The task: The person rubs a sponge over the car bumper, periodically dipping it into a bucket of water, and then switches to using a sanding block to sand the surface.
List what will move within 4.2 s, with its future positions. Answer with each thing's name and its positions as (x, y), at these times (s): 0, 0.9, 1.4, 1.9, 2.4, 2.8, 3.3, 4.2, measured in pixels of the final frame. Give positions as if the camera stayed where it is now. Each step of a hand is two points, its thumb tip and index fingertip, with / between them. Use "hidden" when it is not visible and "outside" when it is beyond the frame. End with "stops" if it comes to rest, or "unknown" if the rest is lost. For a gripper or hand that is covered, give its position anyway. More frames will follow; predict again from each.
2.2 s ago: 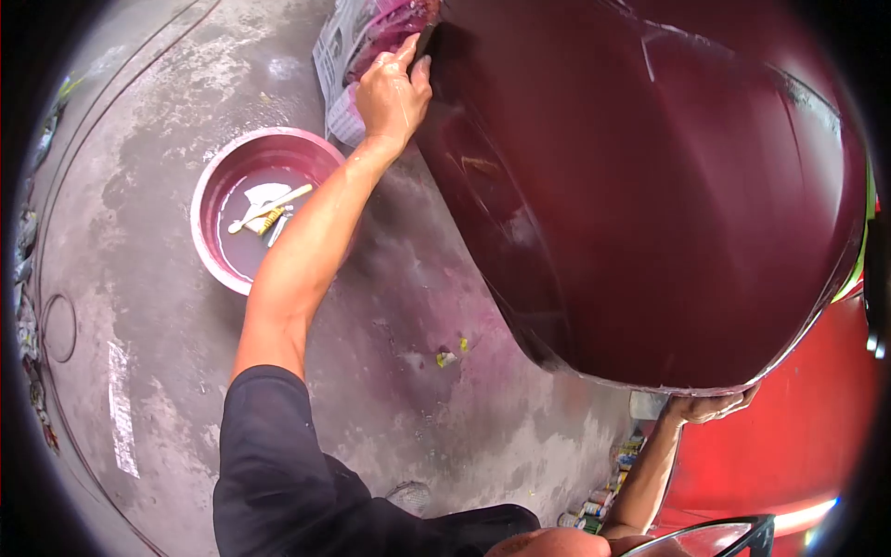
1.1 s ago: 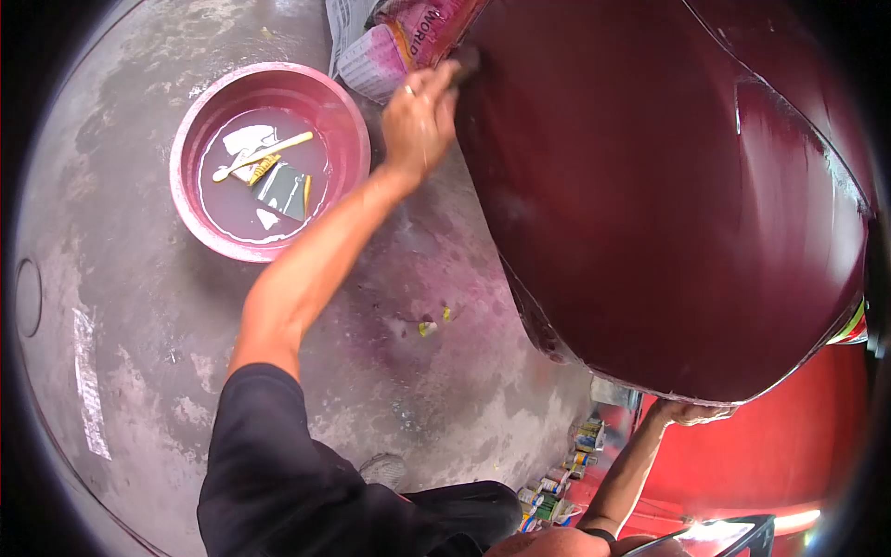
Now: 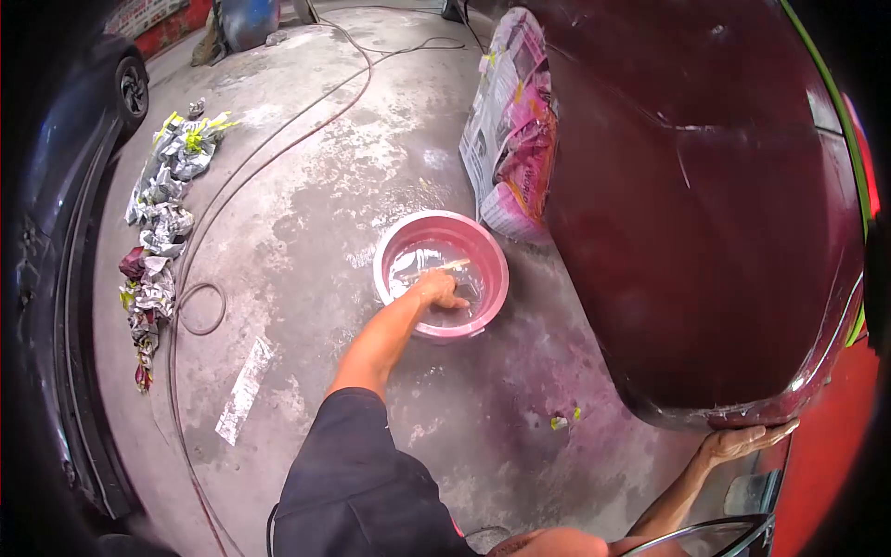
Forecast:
dark rectangular sanding block: (502, 294) (454, 307) (463, 304) (455, 272) (419, 264) (413, 265) (430, 277) hidden
yellow sponge with gray-green sanding face: hidden hidden hidden hidden (446, 269) (437, 265) (443, 252) (436, 302)
left hand: (464, 305)/(451, 289) (441, 311)/(450, 297) (439, 306)/(452, 285) (452, 280)/(457, 251) (436, 268)/(437, 258) (429, 263)/(428, 250) (439, 272)/(434, 255) (422, 262)/(419, 240)
right hand: (765, 425)/(795, 414) (740, 424)/(776, 423) (703, 427)/(739, 436) (516, 480)/(527, 451) (486, 425)/(496, 398) (436, 293)/(446, 289) (444, 250)/(439, 255) (441, 306)/(438, 281)

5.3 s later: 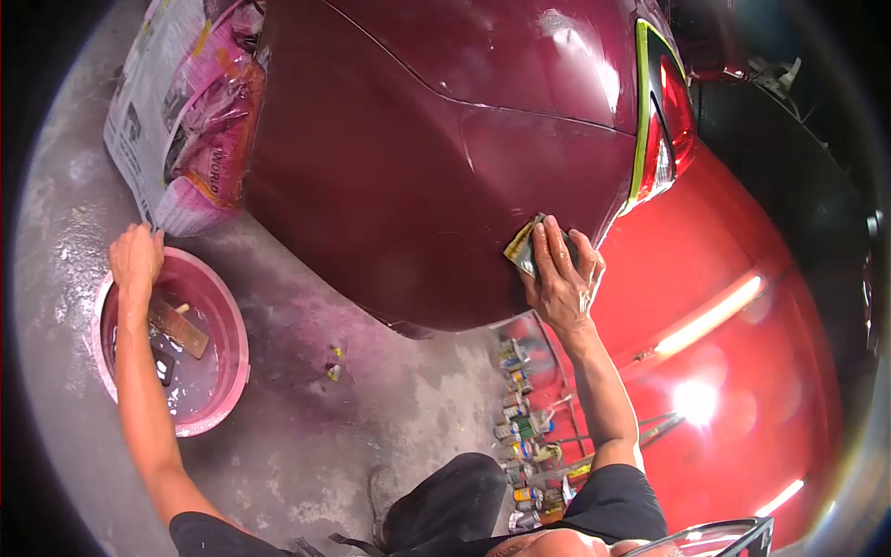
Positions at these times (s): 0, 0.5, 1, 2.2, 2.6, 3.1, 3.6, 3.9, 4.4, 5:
yellow sponge with gray-green sanding face: (528, 246) (418, 106) (466, 168) (481, 174) (375, 65) (444, 138) (401, 103) (475, 179) (549, 285) (251, 333)
left hand: (156, 228)/(143, 220) (165, 243)/(151, 250) (165, 252)/(149, 252) (171, 273)/(155, 248) (174, 279)/(156, 248) (167, 269)/(155, 241) (163, 278)/(155, 239) (164, 275)/(156, 241) (162, 272)/(155, 246) (197, 287)/(196, 273)
right hand: (527, 262)/(536, 220) (437, 138)/(432, 86) (475, 178)/(464, 134) (488, 194)/(477, 149) (388, 83)/(367, 38) (459, 153)/(446, 104) (424, 125)/(403, 74) (493, 194)/(482, 145) (542, 292)/(550, 262) (255, 319)/(256, 305)

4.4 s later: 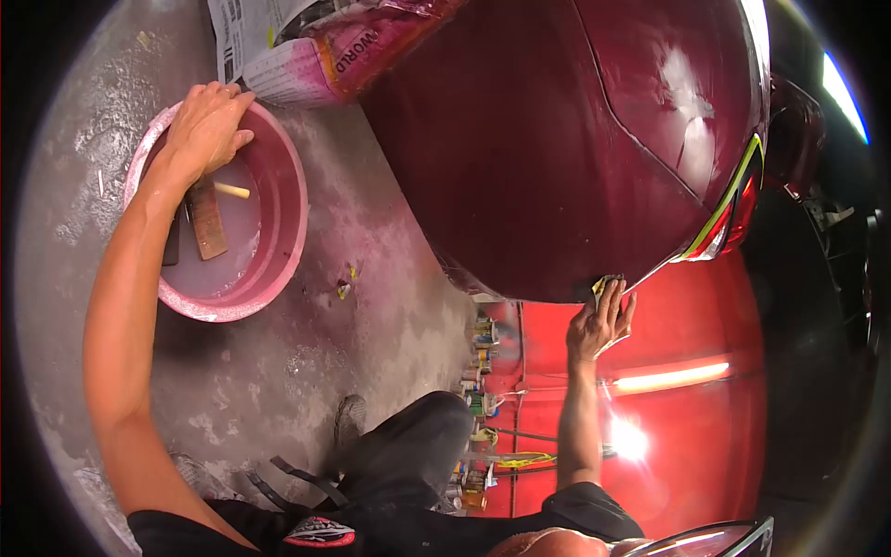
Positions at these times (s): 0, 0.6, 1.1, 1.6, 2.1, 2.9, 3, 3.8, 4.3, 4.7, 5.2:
yellow sponge with gray-green sanding face: (603, 291) (347, 229) (425, 263) (307, 202) hidden hidden hidden (231, 190) (218, 201) (240, 189) (226, 206)
left hand: (244, 127)/(247, 95) (318, 159)/(318, 144) (447, 300)/(408, 238) (324, 201)/(299, 186) (215, 251)/(204, 243) (244, 258)/(224, 261) (229, 241)/(208, 239) (253, 176)/(239, 178) (213, 194)/(207, 202) (247, 184)/(234, 180) (230, 196)/(221, 202)
right hand: (594, 294)/(612, 273) (361, 218)/(362, 203) (404, 301)/(419, 263) (416, 355)/(392, 328) (463, 369)/(449, 345) (464, 361)/(449, 333) (465, 361)/(449, 333) (633, 329)/(637, 317) unknown

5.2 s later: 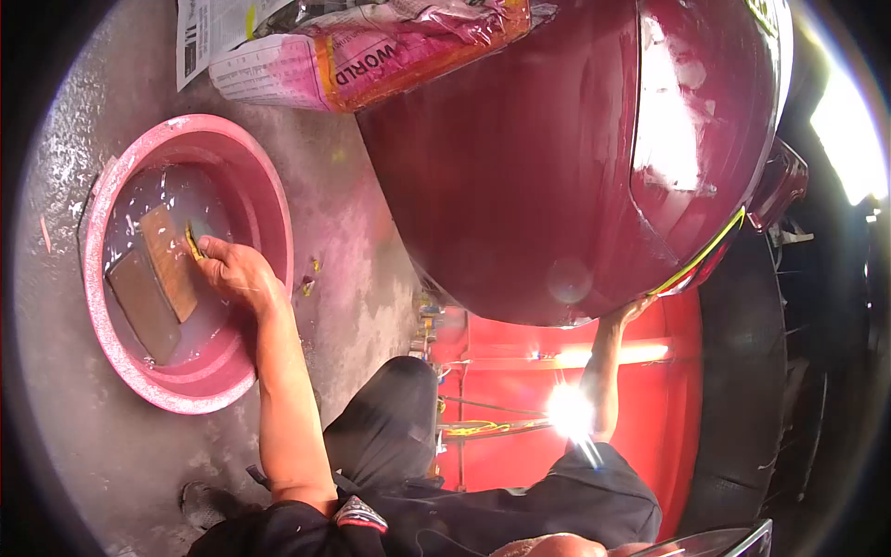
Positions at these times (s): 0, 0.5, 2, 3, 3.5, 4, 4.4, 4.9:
yellow sponge with gray-green sanding face: (196, 244) (188, 244) (425, 284) (420, 207) (422, 223) (431, 255) (428, 242) (389, 135)
left hand: (202, 236)/(188, 236) (196, 235)/(180, 227) (456, 277)/(449, 252) (457, 209)/(437, 177) (458, 218)/(436, 187) (465, 257)/(452, 228) (461, 233)/(444, 203) (440, 126)/(416, 87)

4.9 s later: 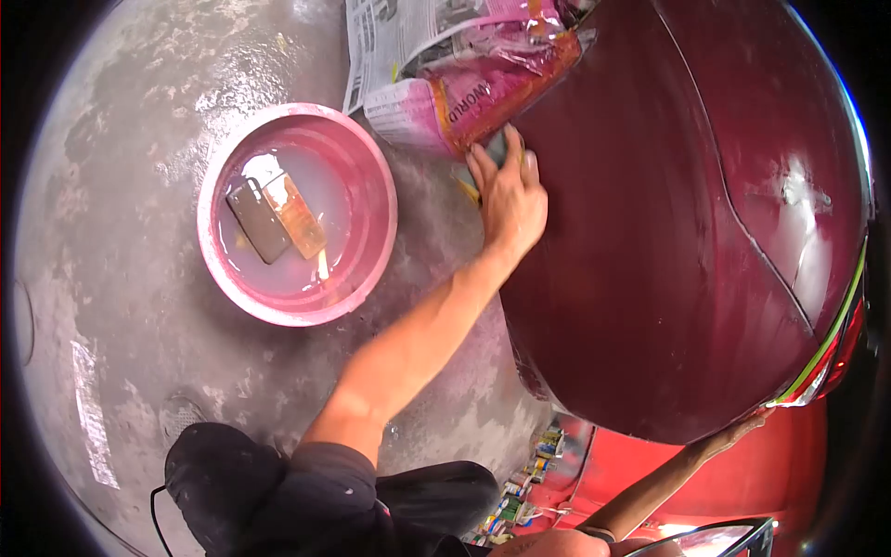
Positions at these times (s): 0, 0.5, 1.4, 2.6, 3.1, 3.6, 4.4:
yellow sponge with gray-green sanding face: (484, 162) (487, 171) (482, 164) (534, 147) (556, 179) (541, 121) (564, 200)
left hand: (528, 155)/(508, 123) (532, 168)/(513, 137) (524, 156)/(509, 126) (595, 161)/(581, 114) (609, 191)/(592, 142) (607, 109)/(574, 72) (609, 222)/(596, 171)

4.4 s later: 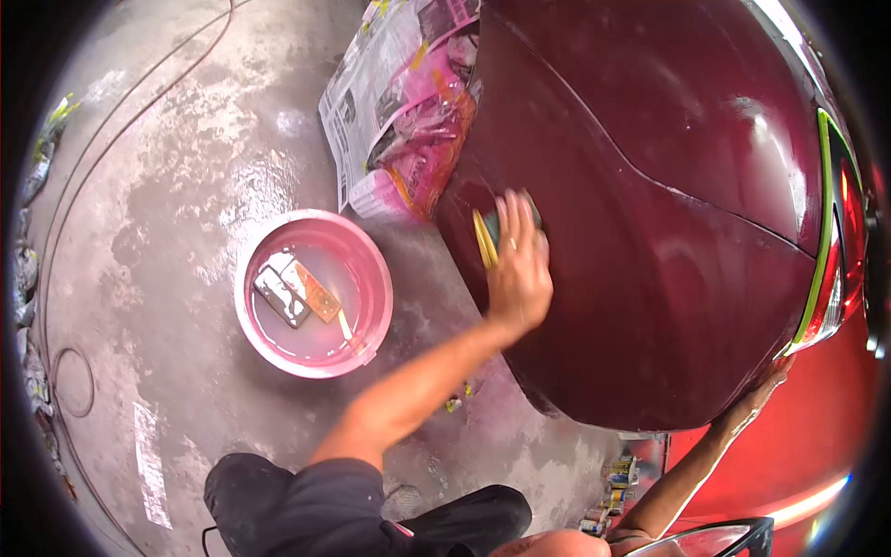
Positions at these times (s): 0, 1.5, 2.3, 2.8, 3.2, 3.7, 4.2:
yellow sponge with gray-green sanding face: (496, 231) (461, 288) (434, 213) (428, 219) (462, 296) (433, 222) (495, 356)
left hand: (539, 235)/(517, 197) (484, 278)/(461, 254) (465, 204)/(454, 181) (452, 214)/(441, 193) (491, 293)/(473, 267) (461, 214)/(442, 195) (527, 359)/(505, 330)

